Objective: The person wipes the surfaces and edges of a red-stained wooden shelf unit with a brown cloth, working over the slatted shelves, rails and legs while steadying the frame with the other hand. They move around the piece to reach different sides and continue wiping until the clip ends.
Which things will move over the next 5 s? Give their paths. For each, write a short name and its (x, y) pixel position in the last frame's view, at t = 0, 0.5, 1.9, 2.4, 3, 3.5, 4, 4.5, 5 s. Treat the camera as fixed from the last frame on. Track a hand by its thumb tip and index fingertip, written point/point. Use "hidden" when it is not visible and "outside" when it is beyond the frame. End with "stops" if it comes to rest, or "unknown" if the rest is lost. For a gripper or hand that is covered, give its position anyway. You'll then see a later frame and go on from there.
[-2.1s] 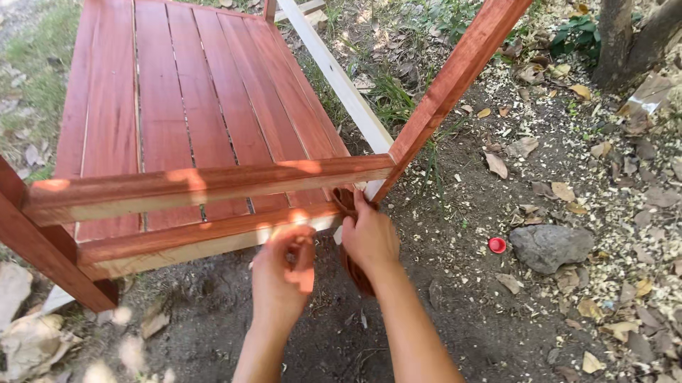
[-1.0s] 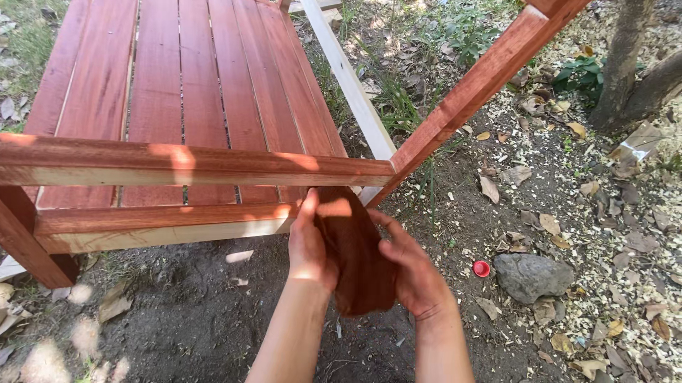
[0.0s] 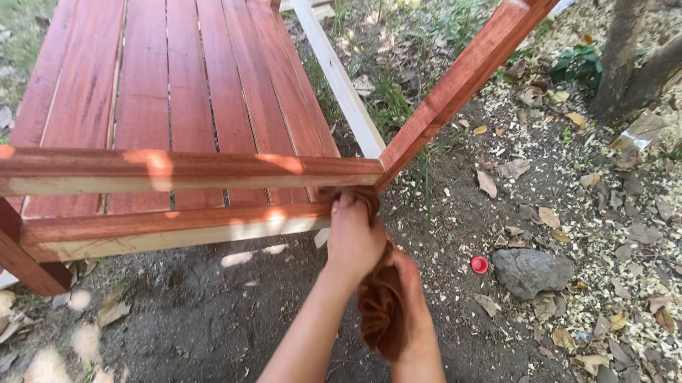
brown cloth: (379, 293) (368, 287) (358, 285) (344, 291) (355, 283) (281, 238) (326, 233) (269, 251) (282, 251)
left hand: (371, 221)/(368, 210) (354, 217)/(349, 196) (349, 209)/(351, 203) (322, 272)/(328, 259) (336, 276)/(341, 288) (227, 270)/(230, 251) (196, 273)/(178, 256) (183, 268)/(162, 253) (180, 279)/(156, 265)
right hand: (390, 243)/(371, 252) (363, 261)/(356, 228) (359, 257)/(353, 230) (365, 308)/(344, 273) (381, 264)/(376, 227) (301, 220)/(330, 220) (345, 220)/(360, 220) (311, 221)/(319, 226) (322, 224)/(335, 223)

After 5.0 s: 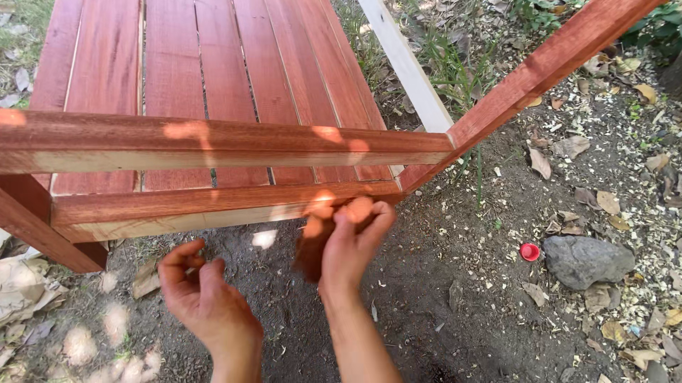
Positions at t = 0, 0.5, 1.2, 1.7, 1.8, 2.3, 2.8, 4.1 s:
brown cloth: (322, 234) (389, 212) (359, 206) (286, 218) (350, 208) (203, 247) (298, 220) (343, 217)
left hand: (219, 263)/(195, 248) (215, 281)/(187, 268) (230, 236)/(203, 219) (86, 250)/(30, 241) (112, 244)/(51, 230) (69, 292)/(7, 276) (131, 263)/(85, 243) (95, 253)/(34, 230)
right hand: (366, 207)/(379, 206) (420, 181)/(440, 175) (382, 185)/(399, 181) (284, 205)/(314, 185) (369, 189)/(386, 186) (226, 218)/(251, 204) (336, 192)/(337, 201) (355, 190)/(367, 183)

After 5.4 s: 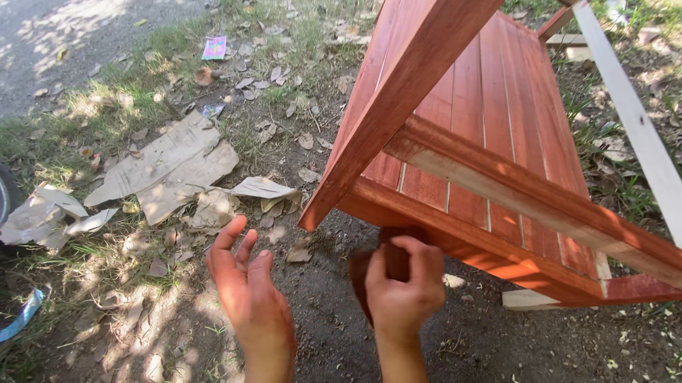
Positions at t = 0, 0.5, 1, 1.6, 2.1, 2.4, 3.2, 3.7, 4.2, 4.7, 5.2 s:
brown cloth: (386, 264) (386, 268) (419, 284) (341, 247) (504, 322) (538, 342) (528, 301) (650, 332) (620, 331) (632, 332) (609, 324)
left hand: (266, 257)/(240, 225) (284, 258)/(264, 223) (285, 250)/(282, 213) (290, 268)/(286, 226) (368, 280)/(368, 243) (406, 287)/(410, 250) (458, 299)/(464, 264) (423, 285)/(425, 248) (450, 286)/(458, 245) (447, 290)/(453, 256) (457, 305)/(464, 275)
right hand: (377, 242)/(387, 235) (389, 238)/(401, 230) (433, 266)/(450, 261) (339, 241)/(349, 232) (521, 303)/(541, 309) (585, 318)/(600, 323) (498, 295)/(585, 295) (677, 323)/outside (623, 298)/(656, 319) (680, 309)/outside (646, 307)/(664, 323)

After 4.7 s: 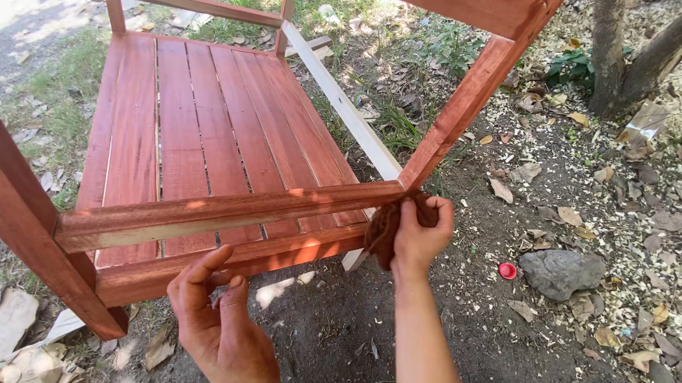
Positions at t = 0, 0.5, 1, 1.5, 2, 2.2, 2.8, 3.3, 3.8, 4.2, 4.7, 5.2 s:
brown cloth: (392, 226) (384, 228) (387, 227) (273, 250) (362, 228) (206, 253) (274, 225) (264, 226) (243, 222) (109, 235) (119, 174) (221, 176)
left hand: (242, 282)/(225, 255) (261, 286)/(248, 262) (195, 318)/(175, 293) (173, 282)/(153, 256) (195, 305)/(178, 279) (130, 318)/(100, 298) (30, 256)/(0, 219) (14, 274)/(13, 253) outside outside (66, 235)/(46, 227) outside
right hand: (404, 196)/(419, 200) (394, 205)/(404, 208) (410, 195)/(419, 199) (262, 241)/(273, 242) (381, 206)/(393, 205) (196, 231)/(213, 234) (267, 205)/(283, 203) (259, 201)/(272, 203) (229, 191)/(241, 191) (105, 236)/(115, 230) (98, 199)/(105, 124) (213, 198)/(216, 144)

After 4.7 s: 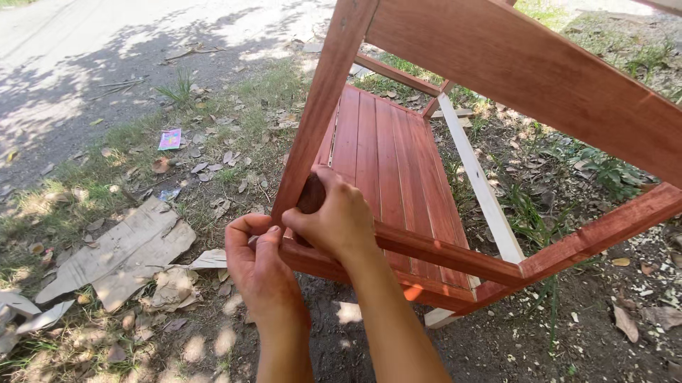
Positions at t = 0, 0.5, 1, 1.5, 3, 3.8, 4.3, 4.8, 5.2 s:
brown cloth: (310, 197) (377, 224) (342, 204) (334, 194) (327, 203) (346, 198) (326, 208) (333, 204) (357, 201)
left hand: (272, 229)/(264, 220) (215, 242)/(204, 233) (263, 215)/(255, 207) (285, 213)/(280, 206) (300, 227)/(298, 217) (317, 221)/(339, 207) (299, 203)/(307, 207) (315, 205)/(319, 221) (348, 212)/(349, 227)
right hand: (292, 209)/(316, 160) (361, 237)/(384, 200) (331, 226)/(363, 162) (304, 207)/(347, 155) (306, 203)/(330, 161) (316, 204)/(328, 168) (306, 201)/(321, 164) (315, 198)/(327, 171) (346, 208)/(341, 177)

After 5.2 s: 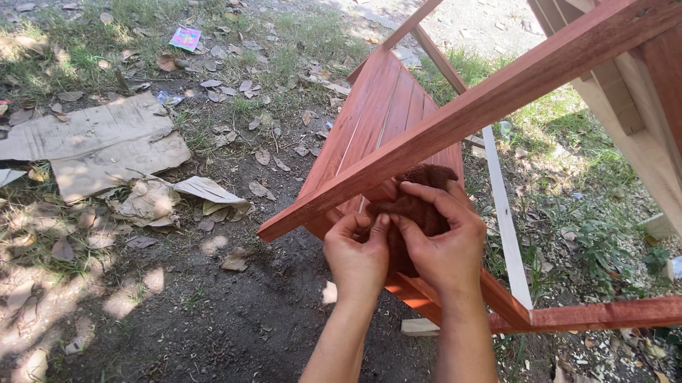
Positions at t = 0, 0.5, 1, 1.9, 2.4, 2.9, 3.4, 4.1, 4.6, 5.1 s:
brown cloth: (407, 213) (401, 275) (371, 247) (451, 327) (444, 317) (417, 249) (497, 311) (541, 318) (540, 371) (495, 358)
left hand: (386, 216)/(380, 230) (309, 206)/(313, 204) (296, 206)/(301, 202) (343, 231)/(349, 225) (347, 245)/(352, 237) (374, 247)/(384, 244) (390, 251)/(399, 245) (483, 305)/(491, 304) (470, 313)/(479, 312) (472, 328)/(476, 321)
right hand: (400, 218)/(411, 186) (366, 289)/(424, 286) (336, 274)/(351, 230) (437, 334)/(472, 313) (419, 316)/(492, 278) (382, 275)/(402, 235) (479, 340)/(500, 302) (536, 349)/(547, 308) outside/(536, 340) outside/(489, 349)

